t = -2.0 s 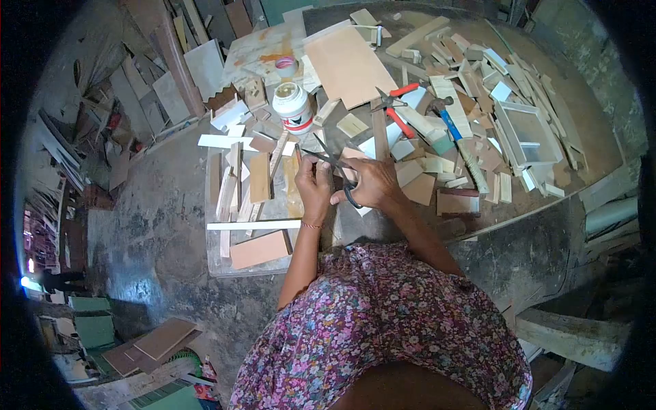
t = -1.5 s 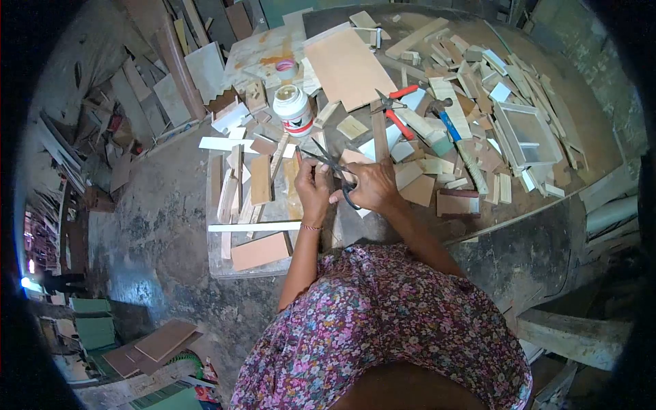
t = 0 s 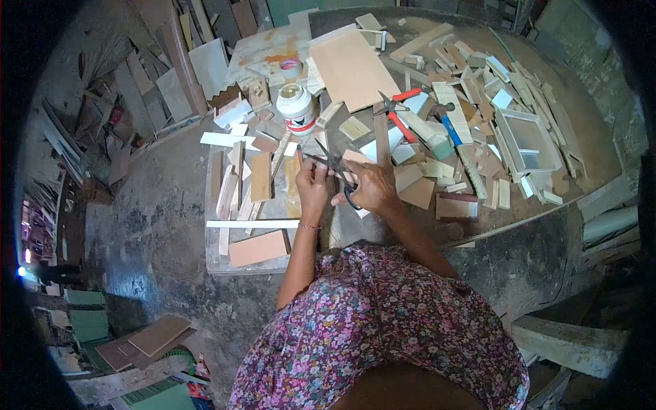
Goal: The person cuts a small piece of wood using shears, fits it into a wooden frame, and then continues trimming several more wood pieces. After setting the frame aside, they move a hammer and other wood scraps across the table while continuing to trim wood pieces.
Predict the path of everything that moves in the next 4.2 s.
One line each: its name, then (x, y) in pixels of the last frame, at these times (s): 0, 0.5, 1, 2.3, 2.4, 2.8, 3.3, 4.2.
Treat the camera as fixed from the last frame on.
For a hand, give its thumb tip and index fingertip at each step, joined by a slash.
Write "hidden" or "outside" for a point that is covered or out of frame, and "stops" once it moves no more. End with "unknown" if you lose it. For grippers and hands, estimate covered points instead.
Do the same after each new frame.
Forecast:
large black-handled shears: (336, 167) (341, 162) (338, 164) (307, 146) (300, 143) (293, 127) (289, 116) (283, 148)
thin wooden strip: (322, 167) (326, 169) (323, 172) (284, 187) (280, 188) (270, 179) (276, 167) (262, 178)
left hand: (323, 164)/(325, 165) (325, 160)/(330, 160) (326, 166)/(329, 163) (284, 167)/(284, 160) (281, 168)/(280, 162) (271, 160)/(271, 152) (267, 144)/(274, 143) (263, 151)/(268, 150)
right hand: (335, 204)/(350, 164) (346, 198)/(357, 153) (347, 203)/(351, 153) (292, 164)/(297, 152) (286, 164)/(288, 150) (278, 149)/(279, 134) (279, 135)/(280, 123) (304, 168)/(292, 133)

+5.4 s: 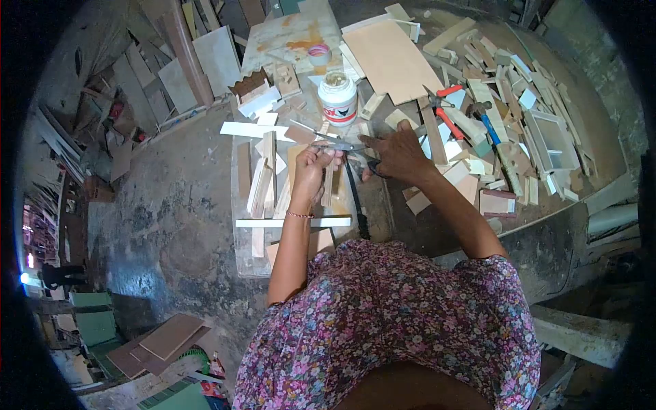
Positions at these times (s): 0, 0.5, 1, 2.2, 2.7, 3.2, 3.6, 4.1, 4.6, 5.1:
right hand: (379, 163)/(363, 138) (364, 180)/(359, 138) (371, 170)/(360, 143) (357, 194)/(365, 142) (358, 193)/(364, 145) (364, 184)/(365, 142) (364, 189)/(365, 141) (365, 185)/(369, 142) (366, 191)/(370, 138) (364, 191)/(367, 138)

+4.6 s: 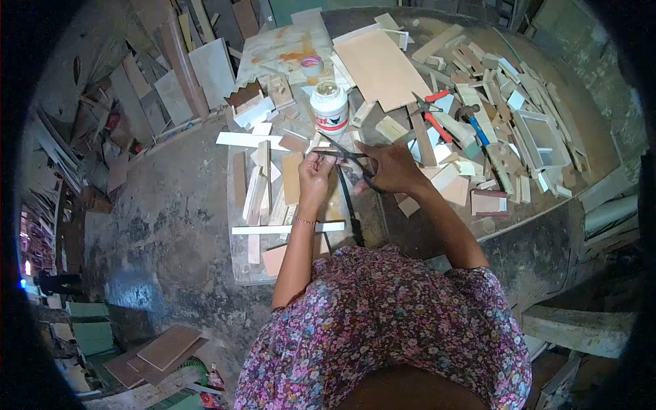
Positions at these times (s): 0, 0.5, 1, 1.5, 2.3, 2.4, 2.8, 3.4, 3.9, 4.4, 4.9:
thin wooden strip: (330, 178) (328, 178) (329, 179) (326, 178) (324, 160) (325, 161) (324, 159) (324, 162) (327, 160) (333, 170) (333, 173)
right hand: (357, 193)/(360, 142) (356, 193)/(357, 142) (356, 185)/(353, 150) (348, 198)/(353, 149) (348, 198)/(352, 151) (347, 198)/(352, 151) (346, 193)/(351, 152) (342, 198)/(353, 151) (346, 196)/(355, 150) (357, 186)/(365, 140) (361, 181)/(362, 152)

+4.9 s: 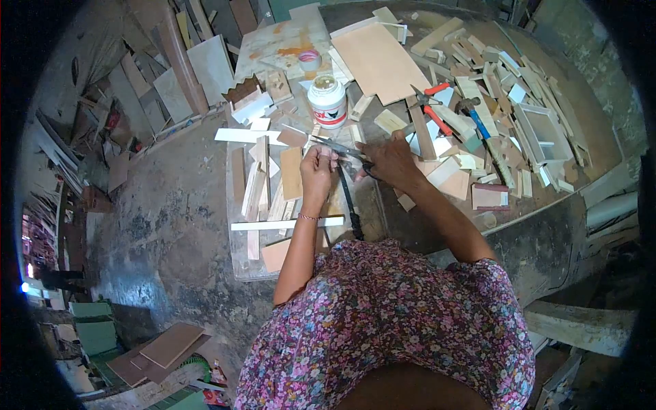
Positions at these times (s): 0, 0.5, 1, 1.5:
large black-handled shears: (346, 152) (349, 158) (362, 178) (405, 175)
thin wooden strip: (330, 167) (333, 183) (344, 202) (381, 202)
left hand: (328, 150)/(332, 153) (328, 154)/(333, 156) (342, 176)/(347, 182) (381, 174)/(385, 178)
right hand: (359, 175)/(360, 145) (357, 188)/(358, 150) (364, 210)/(369, 174) (413, 192)/(417, 171)

